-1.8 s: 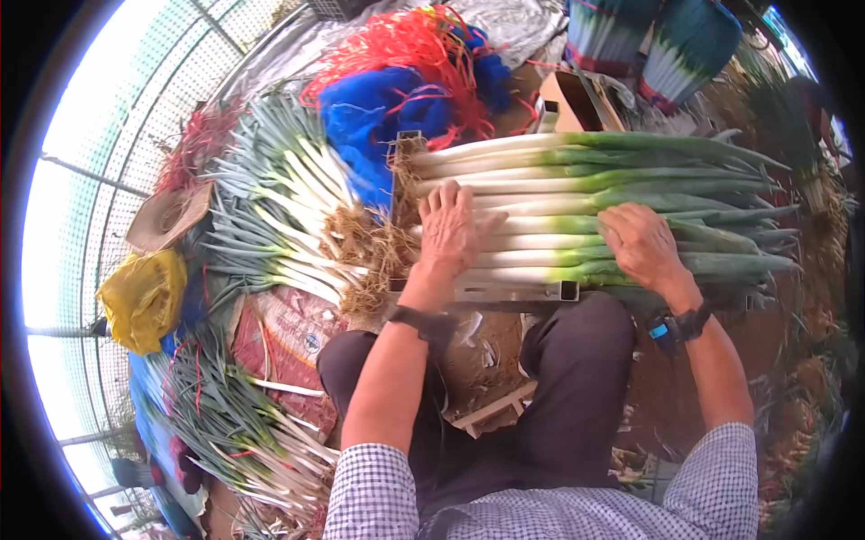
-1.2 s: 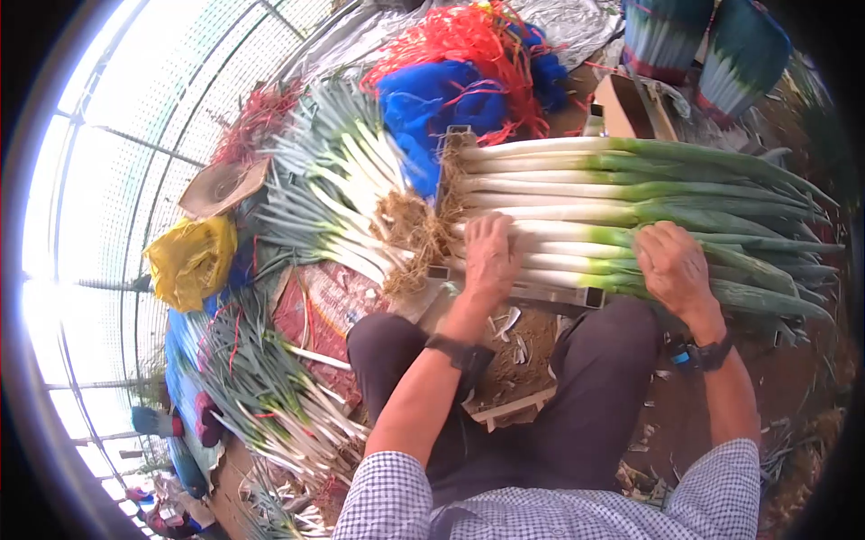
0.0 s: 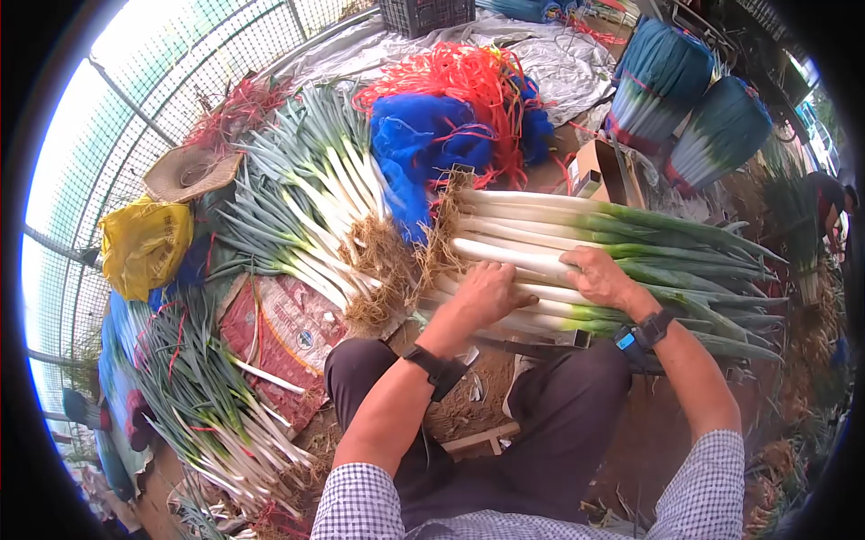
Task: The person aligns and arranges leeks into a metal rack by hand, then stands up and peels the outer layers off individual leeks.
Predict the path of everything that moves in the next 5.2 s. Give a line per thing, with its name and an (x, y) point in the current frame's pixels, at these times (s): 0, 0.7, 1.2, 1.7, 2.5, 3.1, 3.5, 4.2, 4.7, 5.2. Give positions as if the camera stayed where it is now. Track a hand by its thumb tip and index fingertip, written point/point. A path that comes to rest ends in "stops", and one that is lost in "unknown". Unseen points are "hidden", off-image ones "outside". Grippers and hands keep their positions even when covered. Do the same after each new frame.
thick white leek with green leaves: (588, 270) (580, 270) (591, 280) (599, 292) (599, 292) (599, 292) (599, 292) (599, 292) hidden hidden
loose green leek leaf: hidden hidden hidden hidden hidden hidden (717, 310) (821, 225) hidden hidden
left hand: (533, 297)/(508, 281) (532, 292)/(512, 277) (509, 251)/(495, 257) (504, 254)/(492, 262) (493, 250)/(482, 252) (495, 253)/(486, 257) (498, 253)/(488, 257) (497, 253)/(488, 257) (487, 256)/(476, 264) (480, 249)/(485, 262)
right hand: (564, 277)/(564, 265) (553, 271)/(556, 275) (559, 279)/(564, 281) (618, 303)/(626, 307) (691, 323)/(698, 315) (753, 326)/(761, 309) (740, 307)/(739, 294) (816, 309)/(814, 298) (697, 427)/(703, 421) (671, 325)/(675, 320)

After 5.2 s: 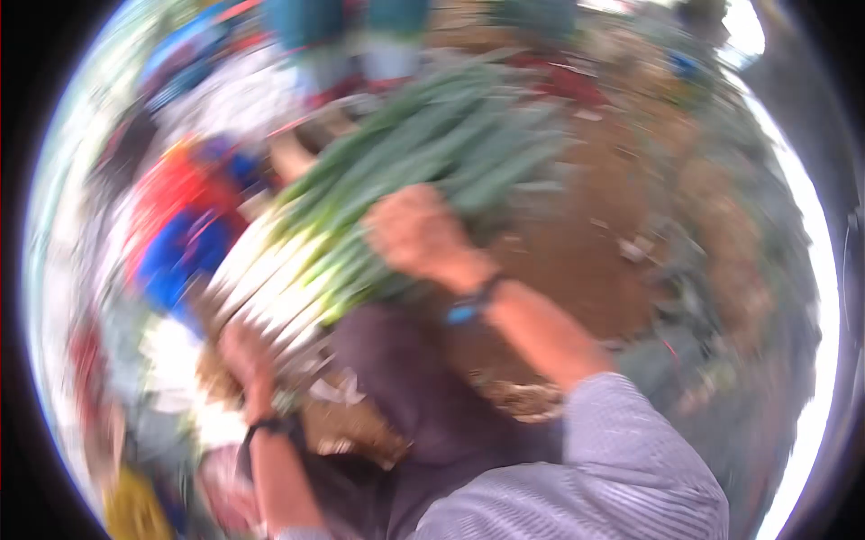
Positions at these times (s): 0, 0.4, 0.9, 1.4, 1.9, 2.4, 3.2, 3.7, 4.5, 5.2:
pair of peeled leeks: hidden hidden hidden outside outside outside outside outside outside (208, 528)
left hand: (235, 328)/(245, 333) outside outside outside outside outside outside outside outside outside
right hand: (380, 235)/(382, 227) (382, 209)/(375, 197) (382, 171)/(380, 157) (227, 350)/(216, 337) (242, 399)/(238, 392) (267, 424)/(264, 416) (288, 440)/(289, 432) (207, 518)/(208, 513) outside outside

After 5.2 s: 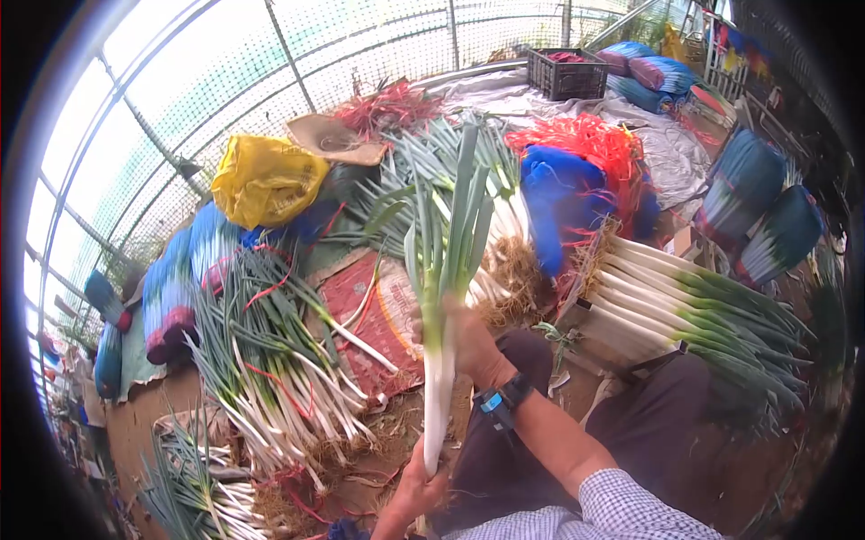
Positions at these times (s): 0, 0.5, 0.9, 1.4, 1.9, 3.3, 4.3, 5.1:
pair of peeled leeks: (443, 290) (448, 304) (454, 305) (455, 331) (432, 339) hidden (713, 414) (714, 295)
left hand: (443, 470)/(432, 434) (455, 439)/(448, 416) (452, 441)/(448, 415) (470, 443)/(467, 422) (452, 424)/(450, 417) unknown
right hand: (445, 293)/(420, 300) (453, 309)/(434, 314) (464, 313)/(454, 321) (467, 321)/(457, 324) (495, 311)/(489, 303) unknown

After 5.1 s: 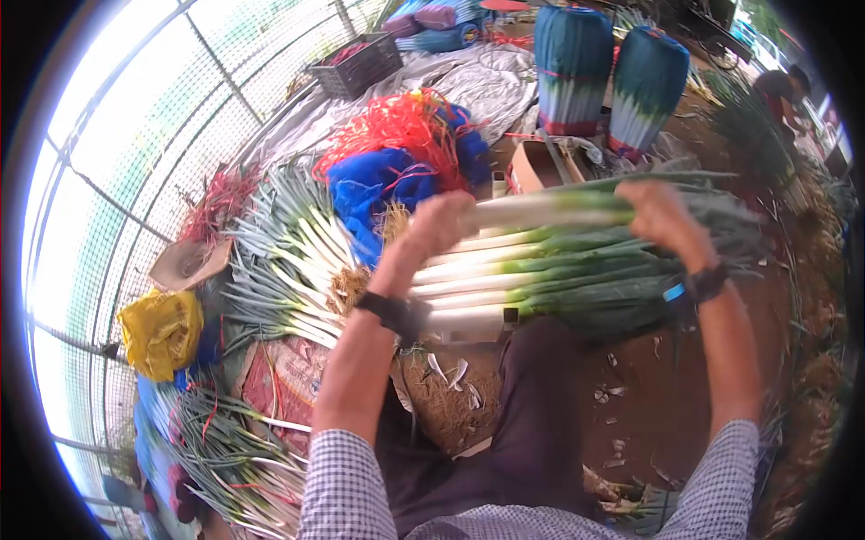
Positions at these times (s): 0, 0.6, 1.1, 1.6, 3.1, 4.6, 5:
pair of peeled leeks: (561, 209) (555, 256) (547, 276) (546, 262) (546, 262) hidden hidden
left hand: (476, 231)/(473, 209) (466, 238)/(458, 249) (465, 250)/(454, 255) (464, 249)/(448, 258) (454, 296)/(431, 266) (350, 376)/(344, 366) (291, 488)/(294, 485)
right hand: (638, 220)/(626, 199) (564, 245)/(556, 224) (566, 256)/(567, 247) (614, 251)/(618, 239) (546, 278)/(553, 254) (327, 328)/(318, 342) (327, 407)/(338, 405)

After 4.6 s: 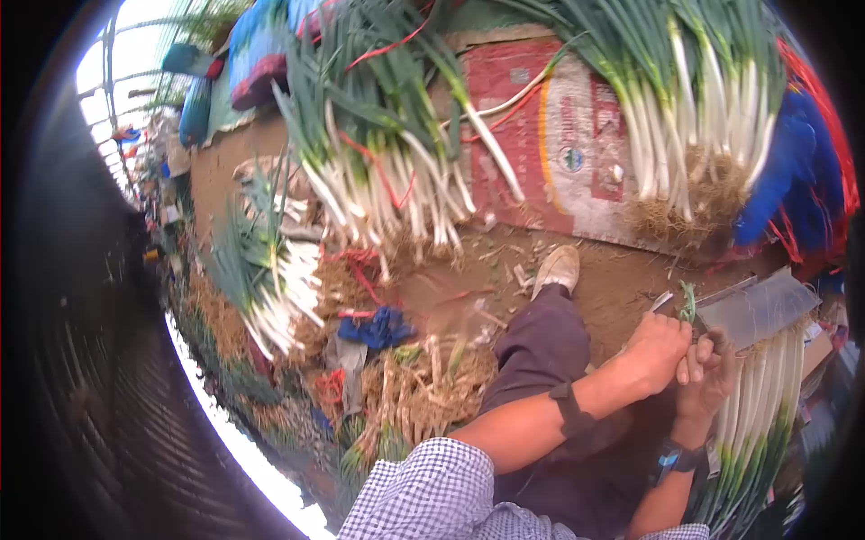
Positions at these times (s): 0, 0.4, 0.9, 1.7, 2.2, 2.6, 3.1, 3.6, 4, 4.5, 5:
left hand: (672, 359)/(680, 338) (502, 400)/(499, 376) (407, 481)/(415, 484) outside outside/(422, 539) outside (415, 529)/(428, 526) (414, 525)/(427, 522) (393, 539)/(408, 538) (393, 428)/(400, 424) (438, 402)/(435, 395)
right hand: (732, 347)/(714, 326) (638, 382)/(639, 376) (666, 448)/(666, 444) (644, 349)/(653, 354) (539, 328)/(554, 334) (422, 366)/(440, 375) (462, 342)/(478, 346) (440, 352)/(460, 357) (423, 287)/(444, 283) (419, 277)/(428, 276) (419, 333)/(419, 326)

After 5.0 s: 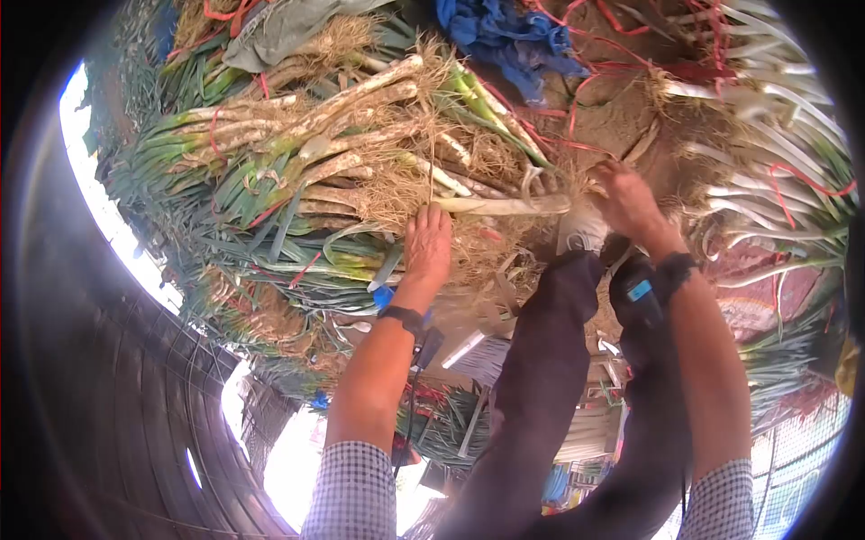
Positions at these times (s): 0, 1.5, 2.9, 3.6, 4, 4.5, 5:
single leek with dirty outer skin: (466, 205) (637, 441) hidden hidden hidden hidden hidden
left hand: (445, 232)/(446, 213) (593, 403)/(612, 400) unknown
right hand: (588, 196)/(592, 178) (669, 525)/(683, 513) unknown

